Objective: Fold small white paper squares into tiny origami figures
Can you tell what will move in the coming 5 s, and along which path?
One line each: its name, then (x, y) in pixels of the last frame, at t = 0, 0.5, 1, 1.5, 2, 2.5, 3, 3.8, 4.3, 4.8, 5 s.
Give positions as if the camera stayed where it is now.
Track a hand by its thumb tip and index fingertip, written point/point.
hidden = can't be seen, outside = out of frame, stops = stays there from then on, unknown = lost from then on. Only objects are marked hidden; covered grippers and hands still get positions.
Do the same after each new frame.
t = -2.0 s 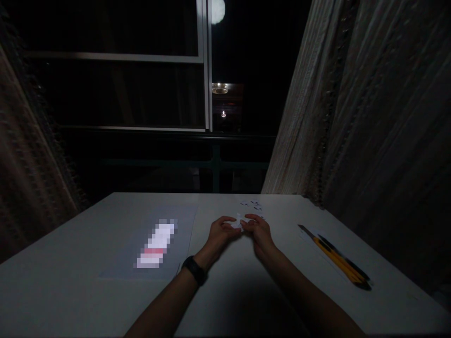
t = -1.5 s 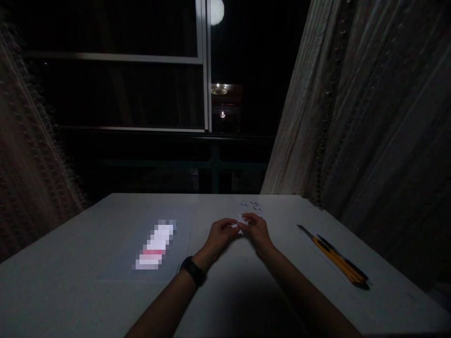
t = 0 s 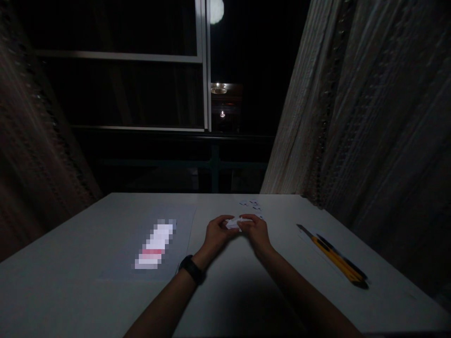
left hand: (239, 231)/(235, 219) (238, 224)/(235, 218) (244, 226)/(237, 221) (236, 221)/(230, 213) (234, 220)/(229, 213) (234, 221)/(229, 213) (237, 228)/(228, 210) (241, 229)/(233, 216) (240, 234)/(234, 220) stops

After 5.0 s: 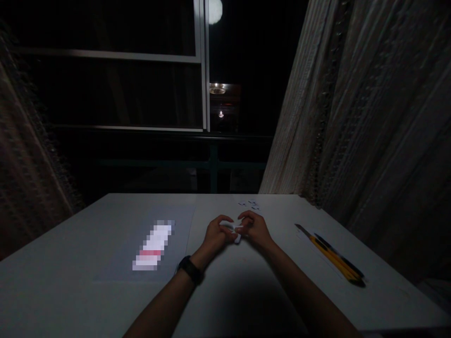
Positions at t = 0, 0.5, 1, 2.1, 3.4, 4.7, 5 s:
left hand: (238, 237)/(233, 223) (237, 237)/(233, 224) (238, 236)/(234, 225) (238, 233)/(233, 220) (236, 224)/(235, 228) (241, 231)/(238, 239) (241, 229)/(238, 238)
right hand: (236, 230)/(239, 221) (236, 228)/(239, 224) (236, 231)/(236, 224) (236, 228)/(241, 217) (237, 222)/(237, 226) (237, 224)/(240, 228) (243, 213)/(238, 223)

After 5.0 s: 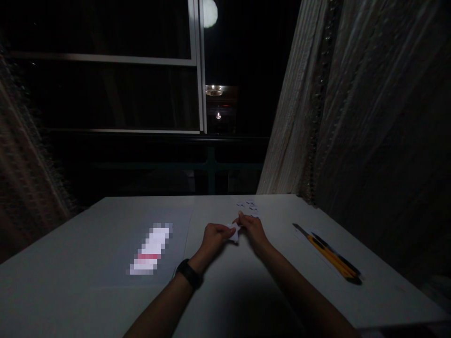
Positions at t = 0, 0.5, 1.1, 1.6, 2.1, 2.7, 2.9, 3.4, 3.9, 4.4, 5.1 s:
small folded white paper: (235, 233) (235, 237) (237, 233) (233, 224) (234, 226) (233, 223) (231, 221) (231, 222) (230, 220) (231, 220) (235, 223)
left hand: (237, 230)/(234, 239) (237, 231)/(233, 242) (235, 226)/(237, 241) (235, 228)/(237, 234) (235, 229)/(237, 235) (234, 226)/(234, 231) (232, 224)/(232, 229) (228, 222)/(228, 217) (230, 224)/(227, 219) (233, 226)/(231, 217) (232, 228)/(233, 222)
right hand: (239, 214)/(234, 225) (233, 221)/(237, 229) (235, 217)/(240, 227) (244, 210)/(238, 218) (235, 220)/(237, 219) (238, 216)/(238, 215) (233, 223)/(233, 222) (234, 221)/(234, 223) (231, 223)/(232, 222) (233, 224)/(234, 222) (234, 231)/(234, 225)

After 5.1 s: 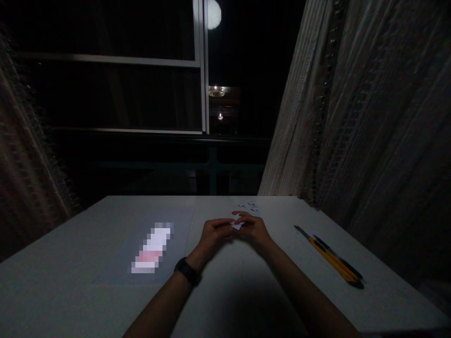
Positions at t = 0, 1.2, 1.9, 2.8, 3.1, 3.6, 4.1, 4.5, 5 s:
left hand: (234, 229)/(234, 222) (230, 224)/(226, 215) (231, 224)/(227, 215) (233, 229)/(230, 229) (232, 227)/(229, 223) (231, 230)/(227, 227) (234, 229)/(232, 222) (234, 229)/(231, 223) (237, 230)/(236, 225)
right hand: (236, 231)/(236, 225) (232, 236)/(228, 230) (233, 227)/(234, 224) (234, 229)/(236, 226) (234, 228)/(235, 224) (233, 231)/(231, 223) (235, 230)/(233, 222) (235, 231)/(233, 225) (239, 231)/(237, 225)

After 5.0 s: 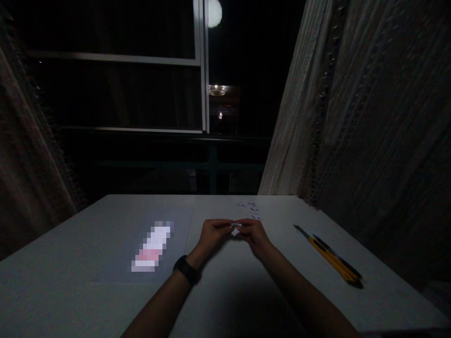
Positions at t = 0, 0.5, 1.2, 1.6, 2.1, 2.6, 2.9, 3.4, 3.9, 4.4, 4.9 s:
left hand: (235, 228)/(235, 224) (237, 230)/(236, 226) (233, 223)/(233, 230) (232, 226)/(230, 231) (233, 226)/(233, 232) (237, 231)/(234, 231) (235, 228)/(233, 234) (232, 224)/(232, 228) (230, 222)/(227, 231) stops
right hand: (237, 230)/(235, 223) (238, 229)/(236, 223) (237, 228)/(234, 224) (238, 225)/(232, 225) (232, 222)/(232, 228) (234, 221)/(238, 229) (233, 223)/(237, 230) (236, 220)/(236, 228) (233, 223)/(235, 232) (235, 220)/(232, 231) (232, 223)/(234, 233)

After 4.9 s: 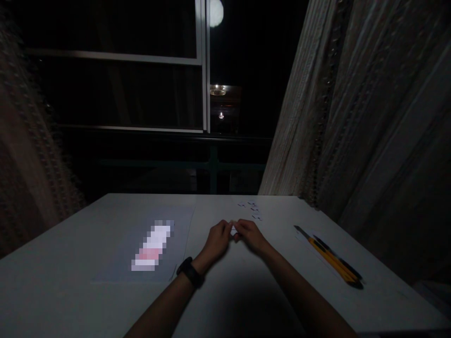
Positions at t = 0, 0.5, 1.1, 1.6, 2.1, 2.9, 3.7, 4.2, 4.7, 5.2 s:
left hand: (232, 223)/(232, 233) (233, 222)/(232, 235) (234, 224)/(236, 235) (238, 229)/(235, 233) (239, 230)/(235, 234) (231, 219)/(233, 231) (231, 221)/(228, 231) (233, 224)/(231, 231) (234, 221)/(231, 229) (232, 220)/(229, 230)

